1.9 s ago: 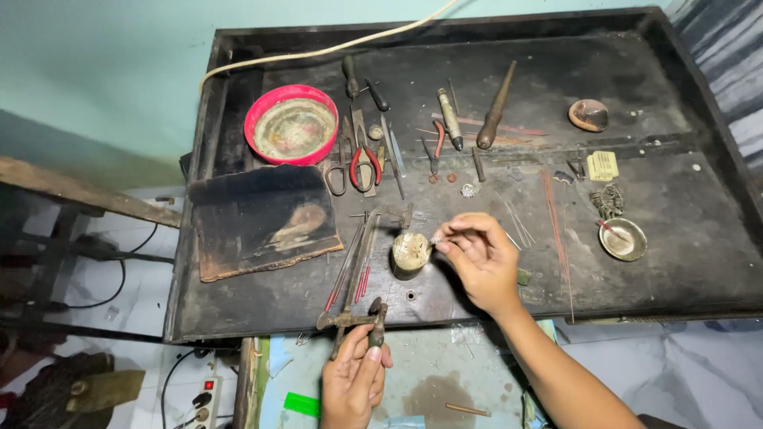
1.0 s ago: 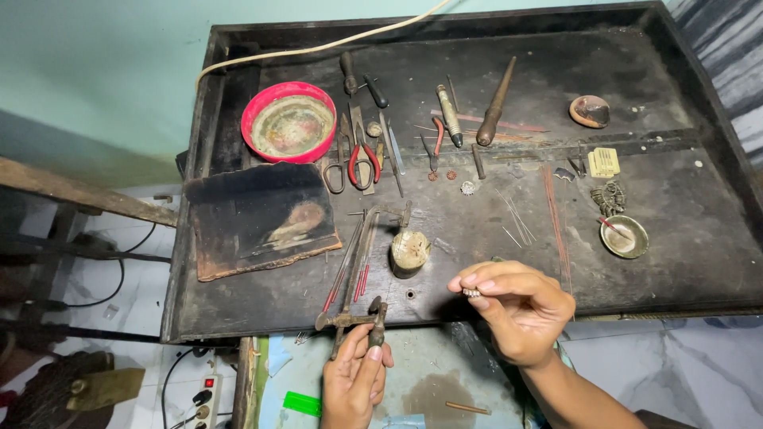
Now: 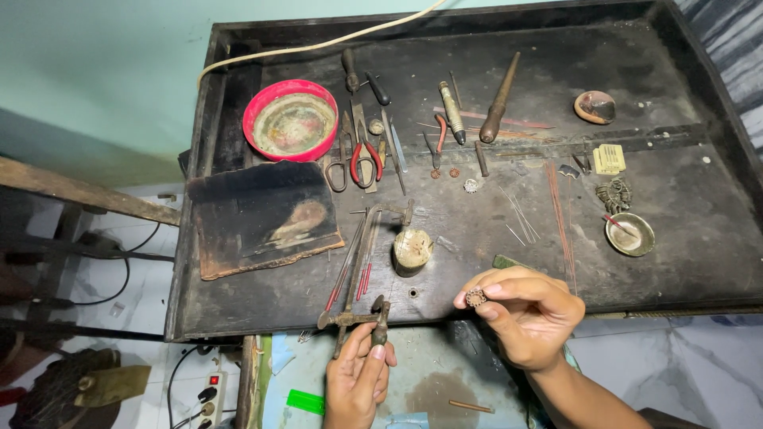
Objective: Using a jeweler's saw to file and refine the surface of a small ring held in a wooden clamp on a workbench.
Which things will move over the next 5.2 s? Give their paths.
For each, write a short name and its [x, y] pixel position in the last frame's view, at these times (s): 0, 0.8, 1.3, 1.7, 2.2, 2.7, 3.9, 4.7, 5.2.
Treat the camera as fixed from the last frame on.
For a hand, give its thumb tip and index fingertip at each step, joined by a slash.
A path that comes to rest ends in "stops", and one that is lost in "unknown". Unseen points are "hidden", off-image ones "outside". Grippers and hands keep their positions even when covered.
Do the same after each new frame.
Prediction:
jeweler's saw with rusty metal frame: [355, 279] [356, 279] [357, 278] [394, 299] [458, 271] [457, 273] [449, 271] [450, 271] [454, 264]
small ornate silver ring: [475, 298] [473, 295] [471, 293] [435, 235] [423, 239] stops
left hand: [378, 349]/[379, 324] [379, 348]/[381, 323] [380, 349]/[379, 323] [383, 351]/[383, 319] [405, 326]/[405, 293] [406, 327]/[407, 295] [410, 327]/[406, 294] [412, 328]/[408, 295] [414, 321]/[410, 287]
right hand: [481, 305]/[487, 294] [483, 297]/[475, 292] [482, 296]/[473, 289] [443, 238]/[441, 234] [428, 245]/[430, 241] stops

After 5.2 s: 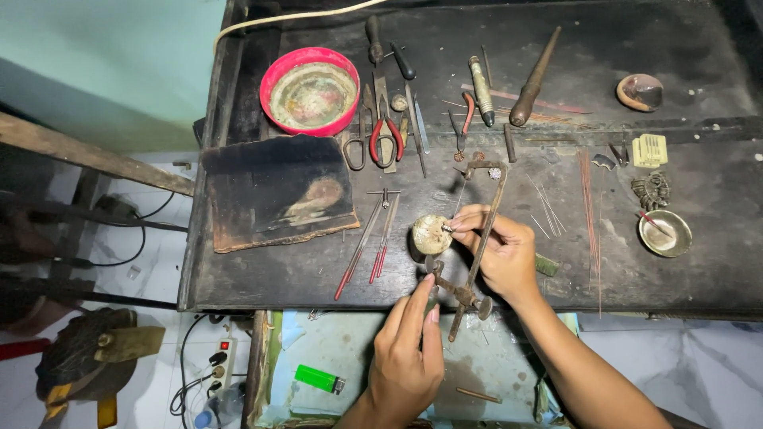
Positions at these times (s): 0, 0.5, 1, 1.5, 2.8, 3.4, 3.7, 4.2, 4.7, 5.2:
jeweler's saw with rusty metal frame: [478, 256] [471, 253] [466, 248] [468, 262] [472, 280] [479, 273] [483, 265] [487, 260] [481, 271] [475, 285]
left hand: [431, 312]/[429, 277] [425, 310]/[427, 275] [422, 305]/[425, 267] [419, 314]/[421, 279] [420, 329]/[420, 296] [423, 323]/[421, 290] [425, 315]/[425, 283] [426, 313]/[426, 280] [420, 322]/[421, 290] [416, 331]/[415, 301]

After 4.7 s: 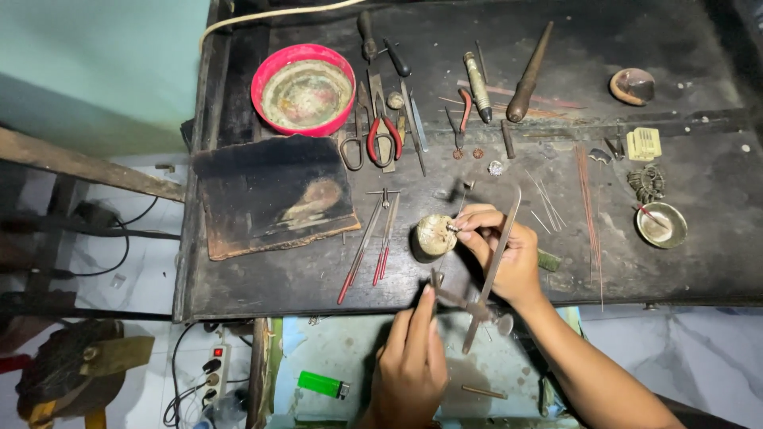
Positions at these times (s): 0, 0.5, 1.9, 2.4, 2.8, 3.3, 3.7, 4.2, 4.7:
jeweler's saw with rusty metal frame: [491, 269] [486, 283] [470, 287] [419, 258] [397, 251] [392, 259] [389, 264] [390, 258] [362, 272]
left hand: [432, 324]/[431, 291] [428, 333]/[425, 302] [421, 341]/[422, 307] [421, 327]/[428, 302] [421, 324]/[426, 293] [415, 336]/[418, 304] [415, 339]/[420, 308] [415, 334]/[418, 304] [394, 339]/[393, 312]

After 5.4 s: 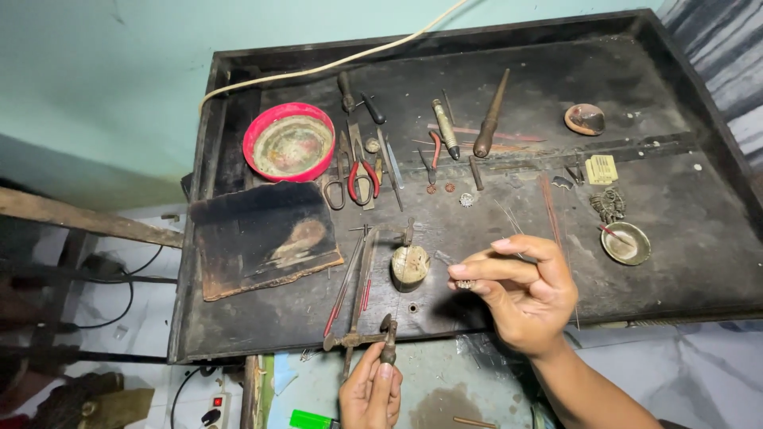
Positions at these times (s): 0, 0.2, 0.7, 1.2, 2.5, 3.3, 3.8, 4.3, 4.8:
jeweler's saw with rusty metal frame: [360, 298] [359, 298] [361, 297] [360, 297] [401, 316] [447, 283] stops
small ornate silver ring: [464, 284] [467, 287] [476, 291] [478, 299] [435, 248] [421, 254] stops
left hand: [388, 367]/[384, 338] [388, 366]/[383, 338] [388, 367]/[384, 339] [389, 367]/[384, 338] [393, 368]/[390, 333] [411, 341]/[403, 310] stops
right hand: [476, 279]/[502, 251] [480, 286]/[504, 255] [477, 301]/[528, 268] [470, 309]/[530, 273] [442, 253]/[443, 246] [428, 259]/[431, 259] stops

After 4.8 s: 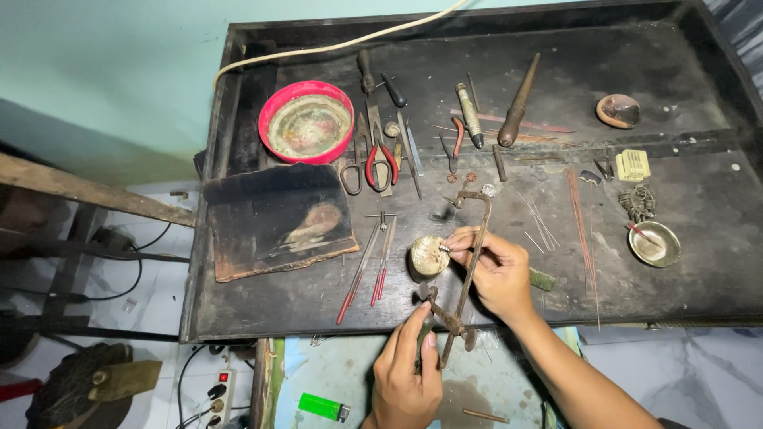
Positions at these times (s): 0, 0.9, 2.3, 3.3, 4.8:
jeweler's saw with rusty metal frame: [469, 280] [472, 275] [470, 278] [473, 301] [478, 298]

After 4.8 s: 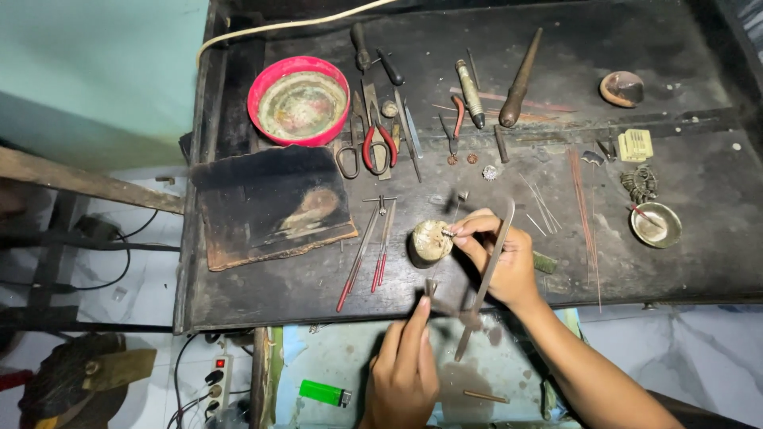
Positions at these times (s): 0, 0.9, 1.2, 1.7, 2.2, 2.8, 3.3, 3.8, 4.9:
jeweler's saw with rusty metal frame: [485, 281] [482, 285] [486, 273] [476, 284] [422, 290] [395, 252] [386, 263] [388, 258] [372, 267]
small ornate silver ring: [447, 232] [447, 232] [447, 232] [447, 231] [448, 231] [448, 232] [449, 230] [449, 231] [495, 236]
left hand: [423, 331]/[426, 302] [420, 335]/[423, 306] [425, 324]/[426, 295] [420, 333]/[421, 302] [410, 349]/[409, 316] [412, 332]/[416, 303] [405, 342]/[409, 311] [408, 336]/[411, 307] [398, 342]/[396, 315]
right hand: [457, 236]/[459, 235] [457, 236]/[459, 237] [456, 236]/[458, 234] [455, 237]/[460, 236] [457, 235]/[459, 235] [457, 235]/[460, 234] [458, 235]/[460, 234] [458, 234]/[461, 234] [501, 247]/[519, 240]

